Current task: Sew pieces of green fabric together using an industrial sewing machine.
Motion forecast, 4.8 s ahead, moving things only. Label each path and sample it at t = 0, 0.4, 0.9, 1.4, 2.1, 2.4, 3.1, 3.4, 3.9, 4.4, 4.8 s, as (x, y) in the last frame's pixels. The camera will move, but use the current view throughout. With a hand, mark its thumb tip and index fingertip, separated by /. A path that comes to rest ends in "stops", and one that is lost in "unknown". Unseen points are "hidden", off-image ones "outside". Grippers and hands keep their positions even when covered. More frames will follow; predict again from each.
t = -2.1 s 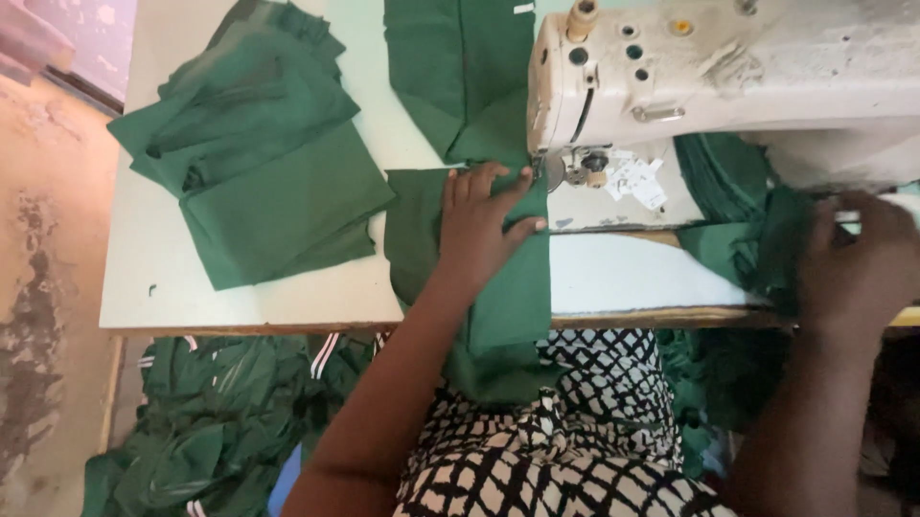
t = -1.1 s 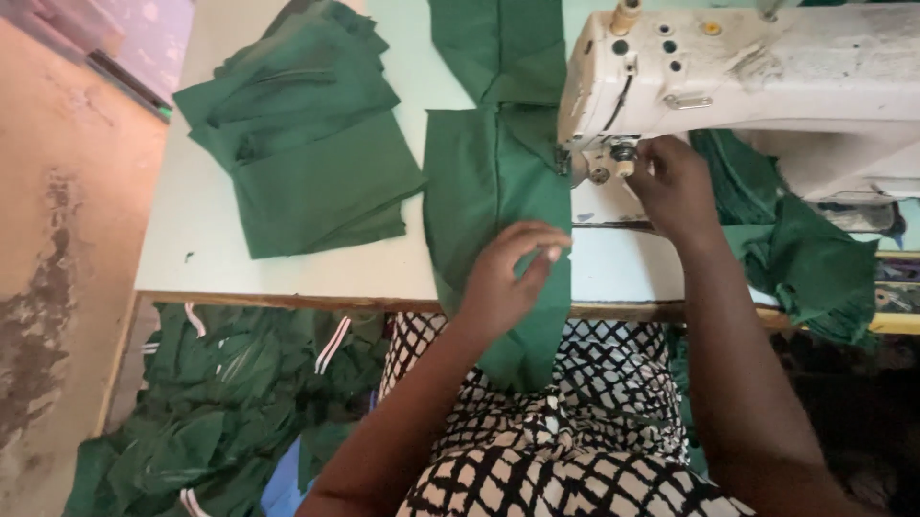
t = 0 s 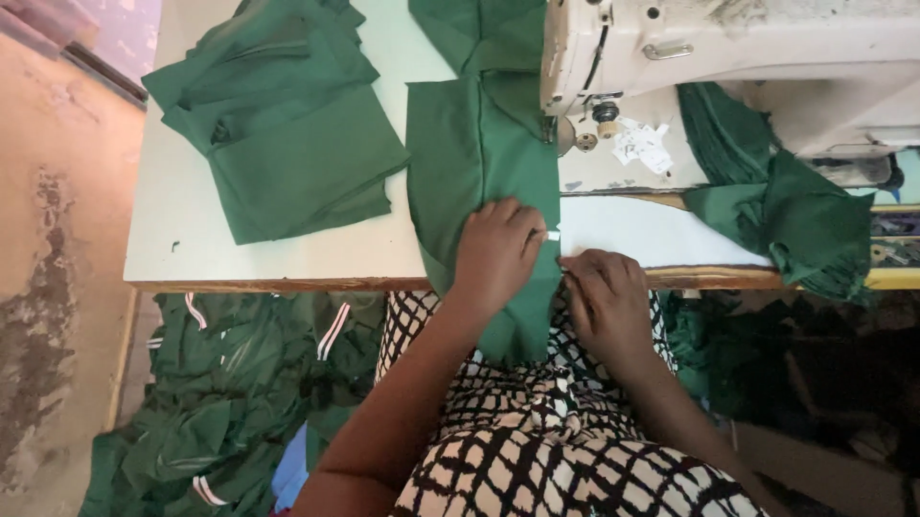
green fabric panel with tapered end: (484, 201) (484, 205) (483, 159) (463, 120) (481, 97) (477, 99) (465, 128) (461, 122) (465, 127) (465, 115) (468, 80)
small green fabric piece: hidden hidden hidden hidden hidden (811, 201) (580, 308) (541, 253) (527, 249) (532, 242) (531, 185)
small white label: (553, 236) (549, 233) (544, 164) (528, 125) stops
left hand: (541, 236)/(535, 231) (539, 231)/(526, 208) (532, 160)/(522, 121) (428, 106)/(434, 90) (499, 209)/(504, 201) (495, 208)/(501, 199) (571, 281)/(577, 277) (519, 251)/(509, 250) (544, 261)/(542, 228) (539, 257)/(541, 221) (537, 204)/(539, 165)
right hand: (560, 276)/(567, 264) (546, 272)/(554, 236) (538, 204)/(548, 172) (518, 274)/(508, 228) (841, 220)/(831, 179) (778, 230)/(764, 181) (603, 272)/(615, 232) (564, 210)/(561, 199) (543, 206)/(539, 193) (569, 218)/(550, 201) (575, 172)/(563, 154)

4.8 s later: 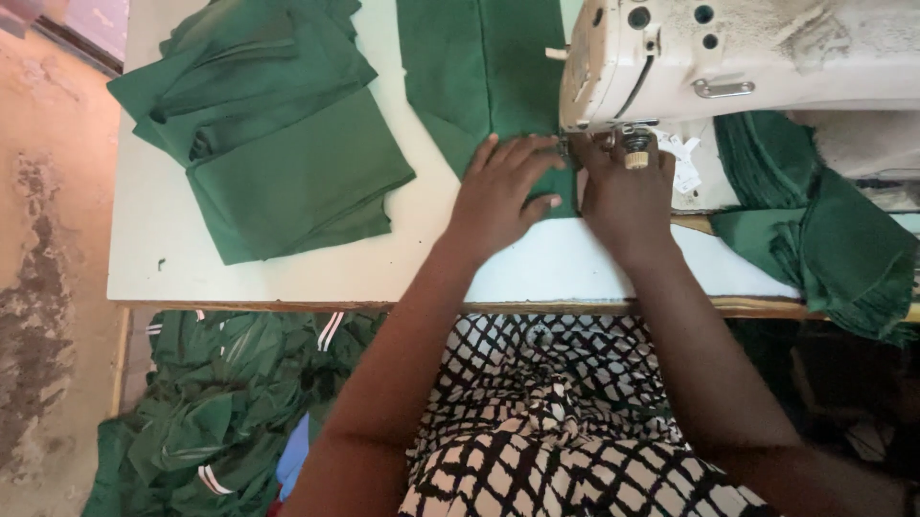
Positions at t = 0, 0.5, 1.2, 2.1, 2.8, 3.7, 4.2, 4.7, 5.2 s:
green fabric panel with tapered end: (486, 65) (475, 45) outside (503, 7) stops
long green fabric panel: (298, 180) (298, 180) (298, 180) (281, 159) (702, 286) (522, 281) (539, 263) (520, 244) (520, 244)
small green fabric piece: (553, 184) (532, 131) (517, 112) (539, 96) stops
small green fabric piece: hidden hidden hidden hidden hidden hidden hidden (900, 259) (681, 314)
left hand: (557, 201)/(561, 159) (546, 152)/(547, 108) (529, 123)/(521, 72) (309, 133)/(320, 144) (551, 263)/(559, 237) (528, 202)/(537, 161) (563, 280)/(533, 177) (657, 275)/(693, 209) (664, 263)/(625, 270)

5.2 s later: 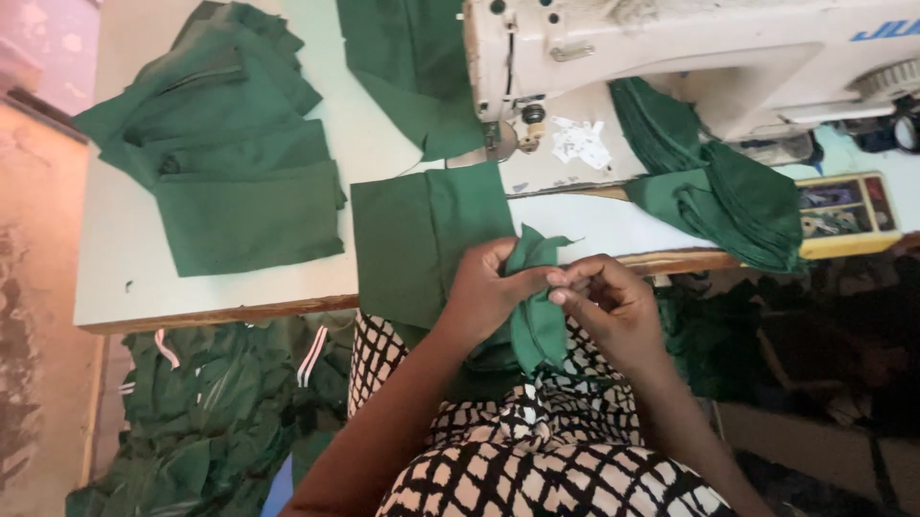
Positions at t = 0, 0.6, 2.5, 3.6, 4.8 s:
long green fabric panel: (431, 266) (458, 278) (457, 259) (448, 214) (453, 213)
small green fabric piece: (536, 302) (482, 188) (479, 148) (469, 96) (469, 96)
small white label: hidden hidden hidden (621, 219) (524, 220)
left hand: (558, 267)/(528, 277) (463, 185)/(451, 187) (511, 186)/(498, 138) (562, 273)/(566, 244) (520, 211)/(509, 215)
right hand: (554, 294)/(561, 275) (625, 209)/(616, 190) unknown

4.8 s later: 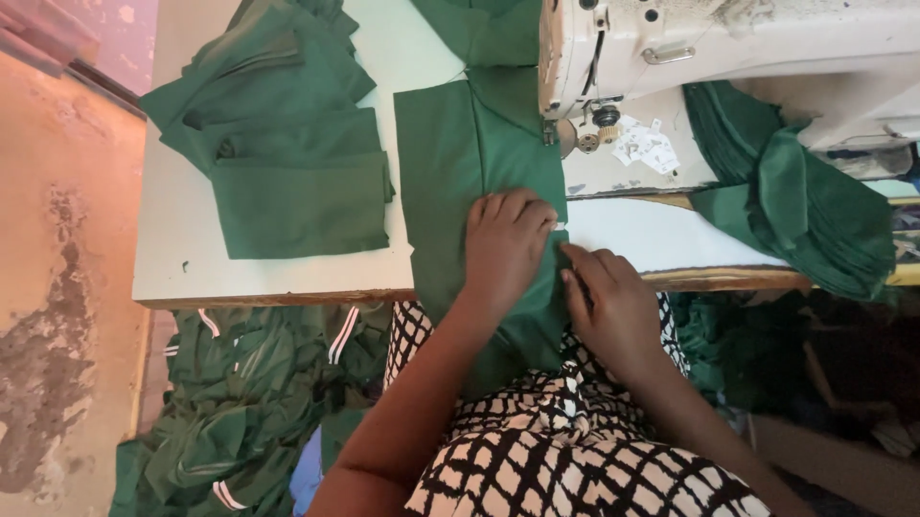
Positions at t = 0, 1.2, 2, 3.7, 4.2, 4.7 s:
long green fabric panel: (484, 215) (475, 151) (472, 138) (444, 103) (434, 72) (441, 82)
small green fabric piece: hidden hidden (550, 296) (515, 174) (497, 124) (510, 151)
small white label: (559, 225) (529, 122) hidden outside stops
left hand: (555, 217)/(543, 219) (519, 117)/(497, 64) (567, 271)/(572, 244) (531, 196)/(526, 148) (521, 150)/(522, 95) (526, 180)/(524, 114)
right hand: (560, 271)/(561, 249) (575, 188)/(577, 164) (592, 257)/(568, 242) (566, 161)/(555, 134) (847, 185)/(860, 154) unknown

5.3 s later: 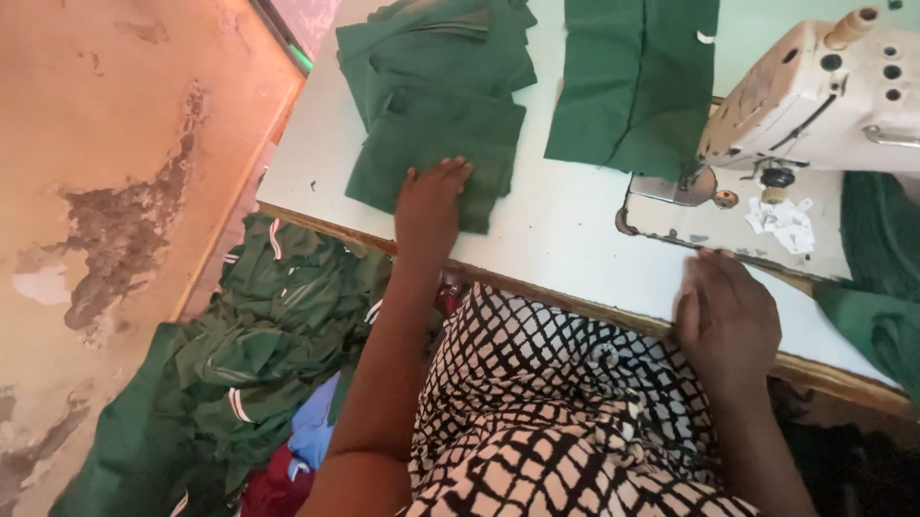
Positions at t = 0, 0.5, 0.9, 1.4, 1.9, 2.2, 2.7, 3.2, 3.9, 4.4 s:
long green fabric panel: (431, 172) (591, 291) (829, 407) (596, 312) (630, 310) (618, 306) (618, 306) (618, 306) (584, 305) (578, 299)
small green fabric piece: hidden hidden hidden hidden outside outside (713, 360) (760, 378) (661, 257) (655, 244)
left hand: (449, 193)/(470, 171) (695, 326)/(703, 302) (639, 206)/(649, 189) (554, 231)/(564, 227) (621, 272)/(634, 238) (735, 336)/(783, 289) (708, 315)/(683, 318) (733, 333)/(739, 321) (646, 222)/(657, 206) (654, 268)/(660, 224)
right hand: (694, 288)/(692, 262) (673, 328)/(684, 291) (843, 352)/(817, 355) (571, 356)/(568, 342) outside (906, 390)/(897, 353) (721, 346)/(725, 343) (781, 336)/(772, 329) (653, 302)/(662, 291) (740, 310)/(746, 291)

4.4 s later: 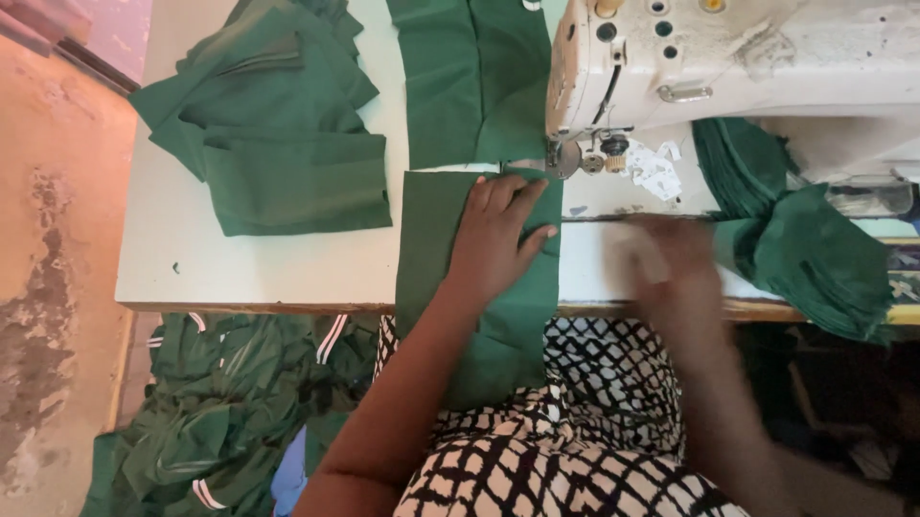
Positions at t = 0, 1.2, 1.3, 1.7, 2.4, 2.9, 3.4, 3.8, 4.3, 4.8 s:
long green fabric panel: (479, 284) (497, 246) (497, 238) (495, 234) (498, 227) (495, 232) (496, 231) (490, 181) (476, 134) (479, 124)
small green fabric piece: (535, 208) (537, 154) (538, 143) (534, 105) (534, 105) (534, 105) (534, 105) (534, 105) hidden hidden
small green fabric piece: hidden hidden hidden hidden hidden hidden hidden hidden (714, 231) (591, 297)
small white label: hidden hidden hidden hidden (566, 259) (576, 238) (570, 236) (562, 167) (540, 111) (540, 111)
left hand: (550, 227)/(542, 182) (561, 182)/(548, 126) (563, 178)/(554, 113) (577, 301)/(582, 242) (561, 245)/(564, 237) (567, 227)/(562, 221) (557, 232)/(550, 211) (547, 167)/(539, 125) (530, 187)/(534, 137) (604, 282)/(615, 248)
right hand: (632, 246)/(632, 227) (689, 194)/(688, 176) (639, 190)/(640, 181) (628, 186)/(638, 184) (578, 268)/(572, 254) (575, 289)/(577, 265) (561, 278)/(572, 240) (552, 217)/(567, 173) (702, 245)/(720, 217) (610, 271)/(599, 259)

